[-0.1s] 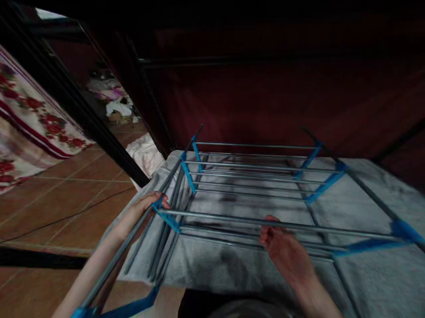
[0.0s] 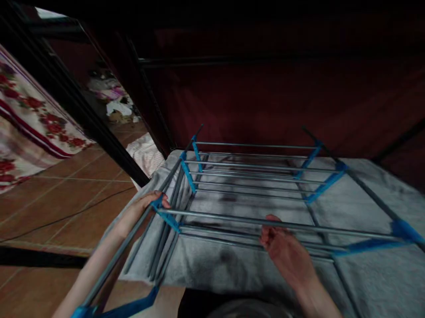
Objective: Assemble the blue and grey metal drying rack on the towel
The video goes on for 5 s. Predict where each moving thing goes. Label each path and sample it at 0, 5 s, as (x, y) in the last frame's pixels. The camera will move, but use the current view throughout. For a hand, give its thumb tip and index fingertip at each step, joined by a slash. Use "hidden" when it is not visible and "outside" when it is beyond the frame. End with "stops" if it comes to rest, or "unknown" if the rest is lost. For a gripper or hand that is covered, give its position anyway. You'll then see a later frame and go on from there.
right hand: (278, 228)/(269, 219) (336, 251)/(339, 245)

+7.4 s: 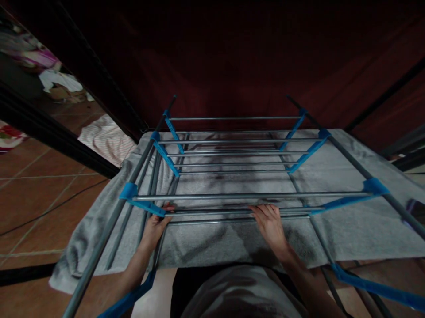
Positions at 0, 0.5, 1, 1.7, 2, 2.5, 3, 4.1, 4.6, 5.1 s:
right hand: (254, 215)/(247, 208) (254, 213)/(248, 206) (255, 211)/(250, 205) (256, 213)/(252, 207) (257, 213)/(252, 207) (252, 215)/(246, 206) (178, 216)/(169, 207) (170, 217)/(163, 209) (225, 222)/(222, 214) (230, 216)/(230, 215)

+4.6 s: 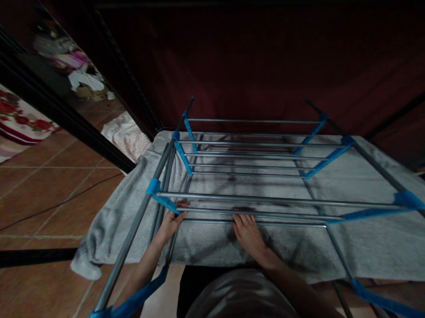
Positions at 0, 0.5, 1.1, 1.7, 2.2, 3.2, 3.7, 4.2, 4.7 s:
grey metal rod: (255, 214) (254, 213) (246, 213) (242, 213) (252, 213) (243, 212) stops
right hand: (235, 224)/(231, 216) (239, 218)/(239, 217) (238, 219)/(237, 218) (235, 220)/(235, 215) (234, 219)/(234, 220) (245, 218)/(245, 217) stops

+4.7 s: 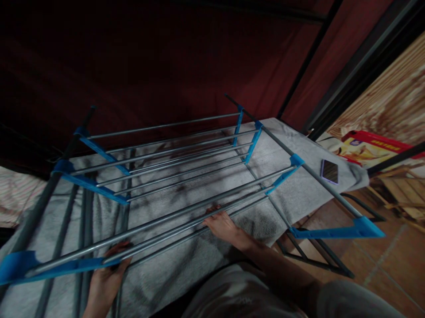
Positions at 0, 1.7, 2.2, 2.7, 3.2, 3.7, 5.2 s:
grey metal rod: (199, 221) (198, 220) (200, 218) (199, 221) (197, 222) (196, 222) (213, 214)
right hand: (204, 226)/(204, 225) (244, 215)/(237, 214) (271, 199)/(275, 188) (268, 197)/(266, 188) (269, 196)/(266, 189) (268, 196)/(266, 188) (266, 199)/(267, 192)

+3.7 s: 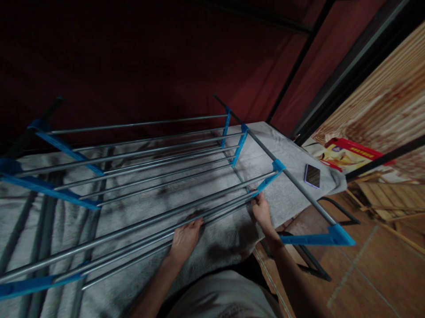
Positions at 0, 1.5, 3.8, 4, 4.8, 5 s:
blue and grey metal drying rack: (175, 182) (184, 183) (178, 178) stops
grey metal rod: (179, 227) (193, 222) (185, 216) (187, 215) (174, 223) (176, 221)
left hand: (199, 225)/(202, 220) (145, 255)/(148, 247) (87, 259)/(88, 260) (86, 260)/(89, 263) stops
right hand: (254, 201)/(252, 192) (252, 204)/(253, 197) (252, 191)/(251, 190) (252, 191)/(251, 190) unknown

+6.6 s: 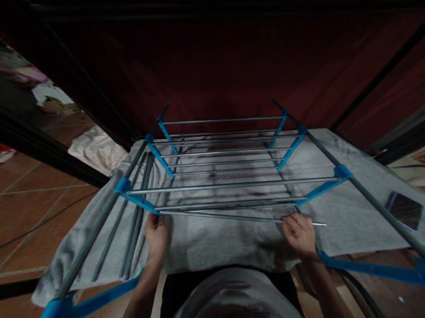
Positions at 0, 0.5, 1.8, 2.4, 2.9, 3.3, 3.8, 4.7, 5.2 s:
grey metal rod: (242, 218) (233, 215) (233, 212) (233, 208) (231, 201) (227, 200) (224, 200) (224, 201) (220, 199)
left hand: (163, 217)/(163, 211) (157, 220)/(146, 212) (157, 214)/(148, 207) (159, 213)/(149, 207) (159, 214)/(144, 210) (177, 223)/(183, 217) (223, 205)/(230, 196) stops
right hand: (285, 224)/(281, 221) (275, 220)/(270, 216) (277, 220)/(273, 215) (277, 212)/(271, 207) (278, 202)/(272, 197) (279, 199)/(271, 194) (279, 200)/(271, 194) (307, 199)/(306, 190) (310, 197)/(309, 192)

